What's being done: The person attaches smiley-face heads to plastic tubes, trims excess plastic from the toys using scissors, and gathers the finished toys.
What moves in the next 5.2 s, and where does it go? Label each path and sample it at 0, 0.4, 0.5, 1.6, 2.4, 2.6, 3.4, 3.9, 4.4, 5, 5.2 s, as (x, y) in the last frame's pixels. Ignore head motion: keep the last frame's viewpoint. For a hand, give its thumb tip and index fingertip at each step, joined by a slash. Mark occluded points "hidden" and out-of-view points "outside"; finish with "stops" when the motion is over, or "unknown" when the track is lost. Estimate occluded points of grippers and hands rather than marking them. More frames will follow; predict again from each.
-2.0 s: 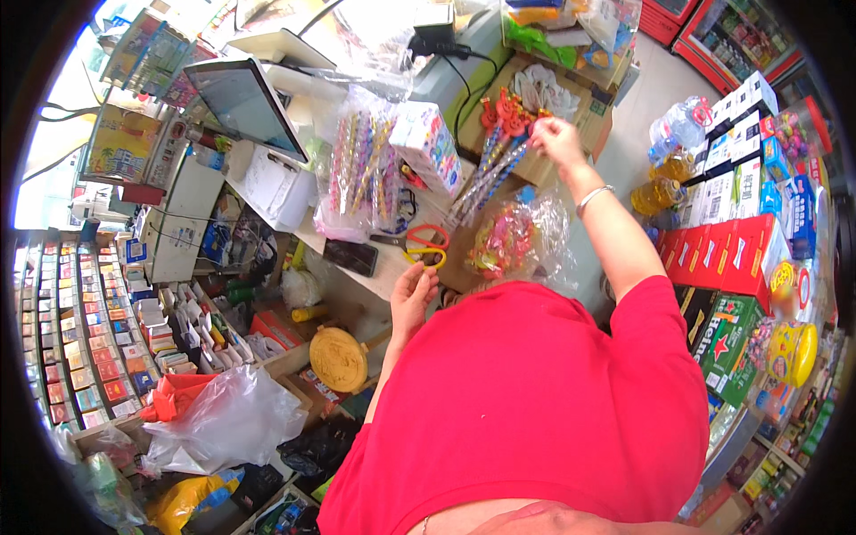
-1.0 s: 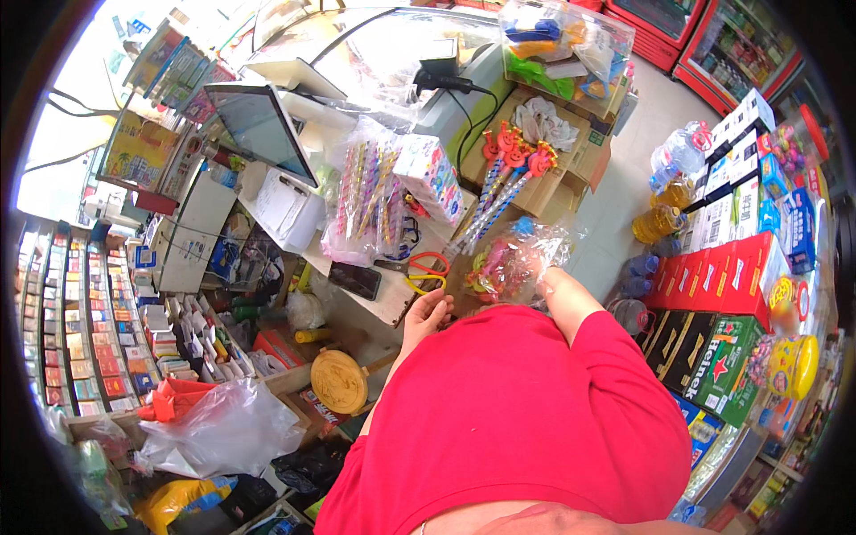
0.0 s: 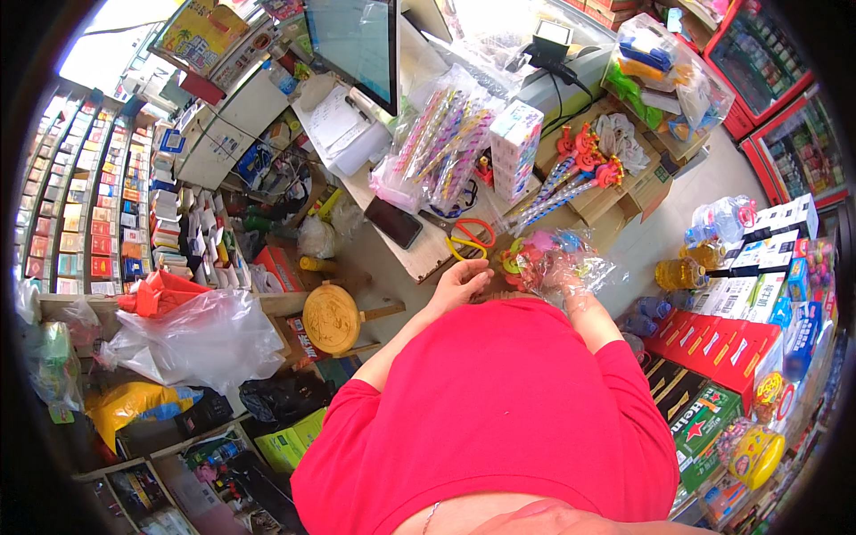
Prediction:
orange smiley toy head: hidden hidden hidden (435, 256) (407, 264) (413, 262) (376, 271) (356, 276) (348, 247) (342, 245) (340, 246)
clear bag of striped tubes: (439, 138) (439, 138) (439, 138) (439, 138) (456, 134) (467, 134) (364, 248) (363, 252) (366, 224) (353, 226) (348, 225)
pink and white tissue pack: (391, 181) (391, 181) (391, 181) (391, 181) (391, 181) (391, 181) (391, 181) (391, 181) (387, 175) (366, 177) (360, 169)
flat black case: hidden hidden hidden hidden hidden (430, 175) (430, 175) (430, 175) (432, 194) (415, 206) (404, 219)
left hand: (484, 276)/(486, 263) (480, 272)/(480, 260) (477, 268)/(476, 254) (452, 258)/(451, 246) (420, 263)/(419, 256) (428, 261)/(426, 254) (398, 270)/(398, 250) (371, 266)/(370, 252) (357, 241)/(364, 226) (344, 240)/(374, 222) (343, 239)/(368, 222)
right hand: (538, 265)/(537, 258) (542, 270)/(543, 263) (548, 274)/(550, 269) (471, 202)/(478, 195) (446, 162)/(455, 150) (459, 177)/(465, 159) (414, 285)/(407, 267) (456, 195)/(463, 173) (450, 202)/(457, 178) (429, 201)/(430, 197) (425, 184)/(426, 175)

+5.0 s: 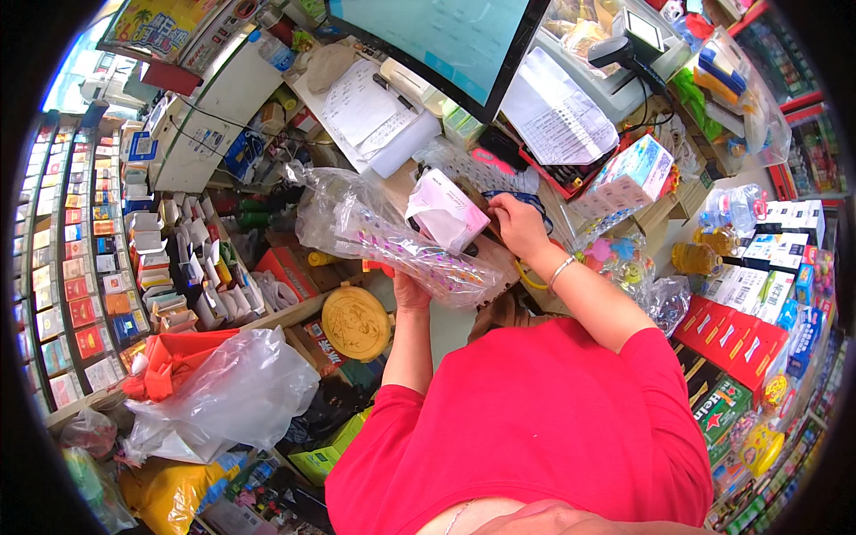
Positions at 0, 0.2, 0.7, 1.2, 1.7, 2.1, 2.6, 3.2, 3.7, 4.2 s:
orange smiley toy head: (385, 267) (383, 269) (396, 260) (410, 251) (436, 262) (466, 220) (452, 224) (603, 250) (726, 253) (731, 260)
clear bag of striped tubes: (397, 243) (391, 242) (390, 253) (437, 227) (466, 224) (498, 189) (498, 191) (568, 231) stops
clear tube with pink stripes: hidden hidden hidden (673, 214) (708, 291) (725, 310) (731, 309) (757, 330) (702, 322) (696, 315)
bunch of clear pink-striped tubes: (475, 171) (475, 171) (457, 169) (665, 225) (723, 335) (748, 358) (754, 364) (793, 433) (770, 427) (774, 416)
flat black case: (475, 218) (459, 230) (459, 230) hidden hidden hidden hidden hidden hidden hidden
left hand: (392, 265)/(418, 232) (390, 264)/(411, 233) (391, 277)/(407, 242) (427, 250)/(436, 224) (469, 252)/(437, 227) (500, 200)/(469, 194) (463, 210)/(453, 201) (595, 237)/(612, 222) (727, 247)/(733, 235) (734, 262)/(736, 250)
right hand: (493, 213)/(493, 207) (486, 191)/(487, 179) (493, 184)/(494, 171) (631, 204)/(635, 190) (701, 274)/(702, 260) (719, 296)/(720, 285) (726, 296)/(725, 282) (732, 334)/(733, 322) (697, 347)/(703, 345) (696, 337)/(701, 333)

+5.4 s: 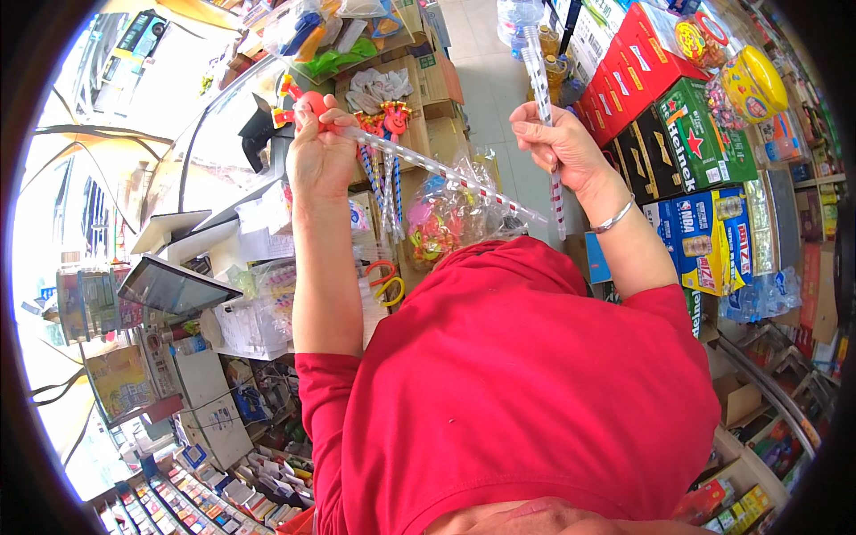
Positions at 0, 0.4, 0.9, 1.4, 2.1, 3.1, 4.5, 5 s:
orange smiley toy head: (310, 110) (311, 116) (298, 124) (304, 134) (311, 142) (318, 152) (322, 157) (325, 156)
clear tube with pink stripes: (441, 170) (390, 157) (387, 178) (395, 195) (395, 196) (390, 222) (397, 205) (410, 224)
bunch of clear pink-striped tubes: (546, 120) (474, 180) (506, 161) (483, 165) (475, 158) (462, 161) (433, 185) (439, 169)
left hand: (303, 110)/(307, 97) (303, 115)/(305, 109) (291, 130)/(300, 113) (304, 140)/(312, 118) (312, 145)/(318, 124) (321, 158)/(325, 132) (325, 162)/(328, 142) (326, 163)/(332, 142)
right hand: (522, 120)/(518, 122) (473, 201)/(473, 182) (475, 198)/(468, 197) (464, 190)/(465, 197) (450, 179)/(455, 182) (438, 179)/(446, 189) (416, 204)/(421, 186) (416, 185)/(411, 194)

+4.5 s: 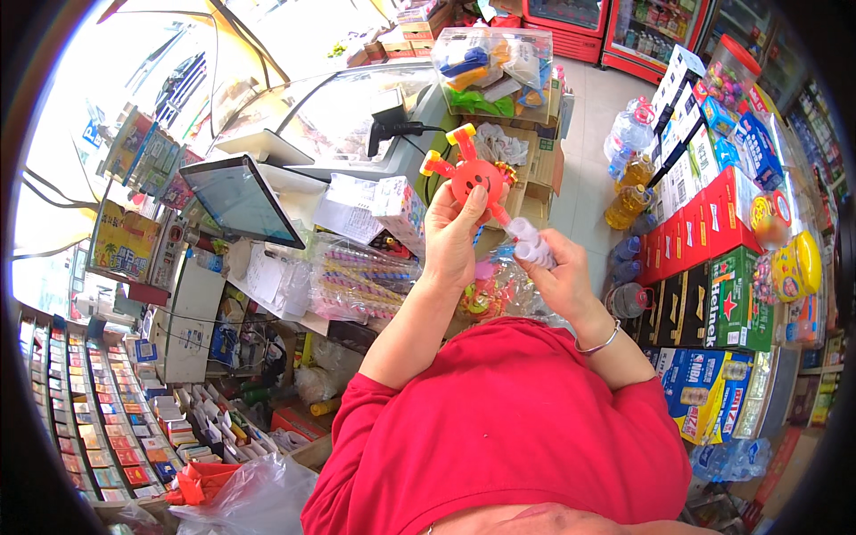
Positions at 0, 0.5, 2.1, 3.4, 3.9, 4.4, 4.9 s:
clear tube with pink stripes: (531, 251) (536, 269) (539, 271) (454, 236) (463, 220) stops
bunch of clear pink-striped tubes: (538, 251) (551, 241) (544, 241) (491, 206) (526, 174) (608, 224) (558, 259)
left hand: (478, 188)/(483, 174) (479, 189)/(485, 176) (470, 202)/(479, 179) (425, 338)/(422, 327) (403, 322)/(395, 312) (410, 306)/(405, 293) (551, 310)/(567, 294)
right hand: (518, 259)/(527, 247) (530, 245)/(519, 250) (531, 245)/(519, 250) (470, 196)/(472, 201) (513, 148)/(504, 151) (585, 231)/(587, 231) (542, 277)/(542, 270)

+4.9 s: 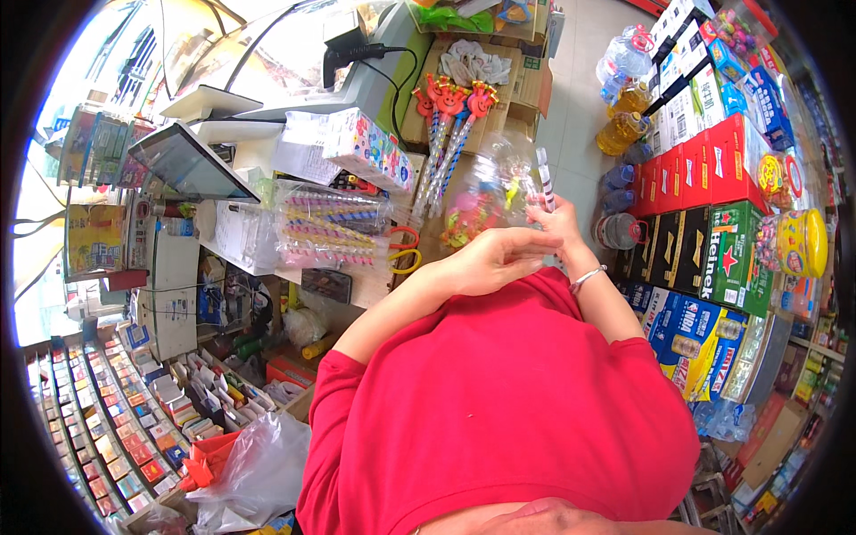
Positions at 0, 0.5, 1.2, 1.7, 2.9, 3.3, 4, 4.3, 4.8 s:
yellow smiley toy head: hidden hidden hidden (395, 232) (425, 194) (406, 191) (407, 212) (385, 209) (365, 212)
clear bag of colorful toy heads: (490, 203) (478, 219) (457, 228) (470, 210) (457, 232) stops
bunch of clear pink-striped tubes: (547, 190) (511, 215) (486, 211) (491, 192) (510, 187) (502, 218) (495, 218) (492, 210) (484, 222)
left hand: (538, 258)/(557, 240) (478, 232)/(485, 218) (481, 221)/(477, 209) (416, 237)/(402, 216) (406, 167)/(419, 152) (378, 165)/(389, 153) (385, 183)/(398, 175) (361, 180)/(379, 164) (331, 185)/(344, 187)
right hand: (529, 209)/(529, 201) (500, 230)/(497, 227) (476, 233)/(471, 228) (486, 211)/(484, 204) (501, 203)/(494, 201) (488, 224)/(482, 215) (485, 229)/(482, 222) (483, 217)/(477, 211) (488, 222)/(471, 205)

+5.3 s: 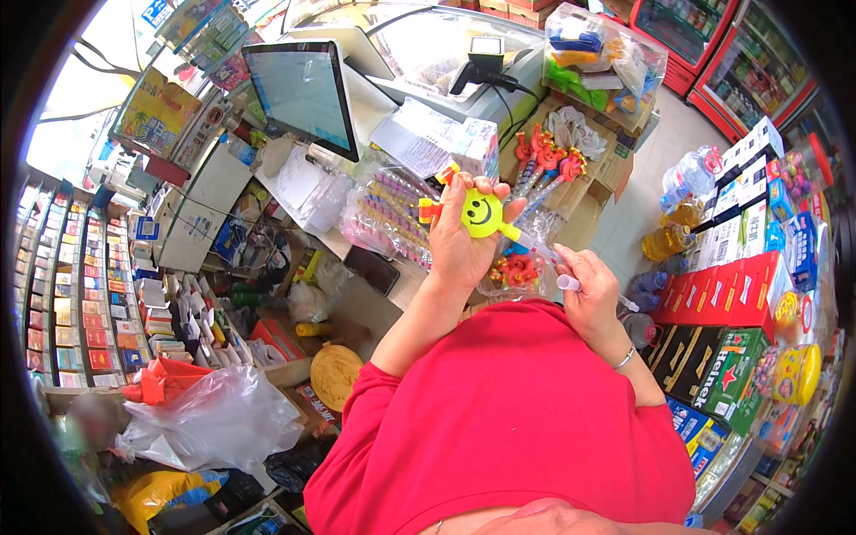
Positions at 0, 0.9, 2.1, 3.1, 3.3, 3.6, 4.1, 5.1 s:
yellow smiley toy head: (480, 213) (485, 219) (499, 216) (496, 219) (496, 220) (487, 220) stops
bunch of clear pink-striped tubes: (562, 269) (563, 265) (562, 251) (567, 257) (561, 250) (573, 262) (580, 261) (578, 258)
left hand: (453, 182)/(468, 188) (462, 186)/(480, 192) (481, 186)/(499, 192) (477, 188)/(494, 191) (477, 190)/(492, 193) (471, 193)/(482, 192) stops
right hand: (562, 274)/(560, 248) (551, 269)/(552, 273) (550, 252)/(553, 243) (544, 247)/(549, 239) (542, 251)/(542, 247) (544, 250)/(542, 236) (554, 250)/(548, 233) (545, 247)/(540, 231)

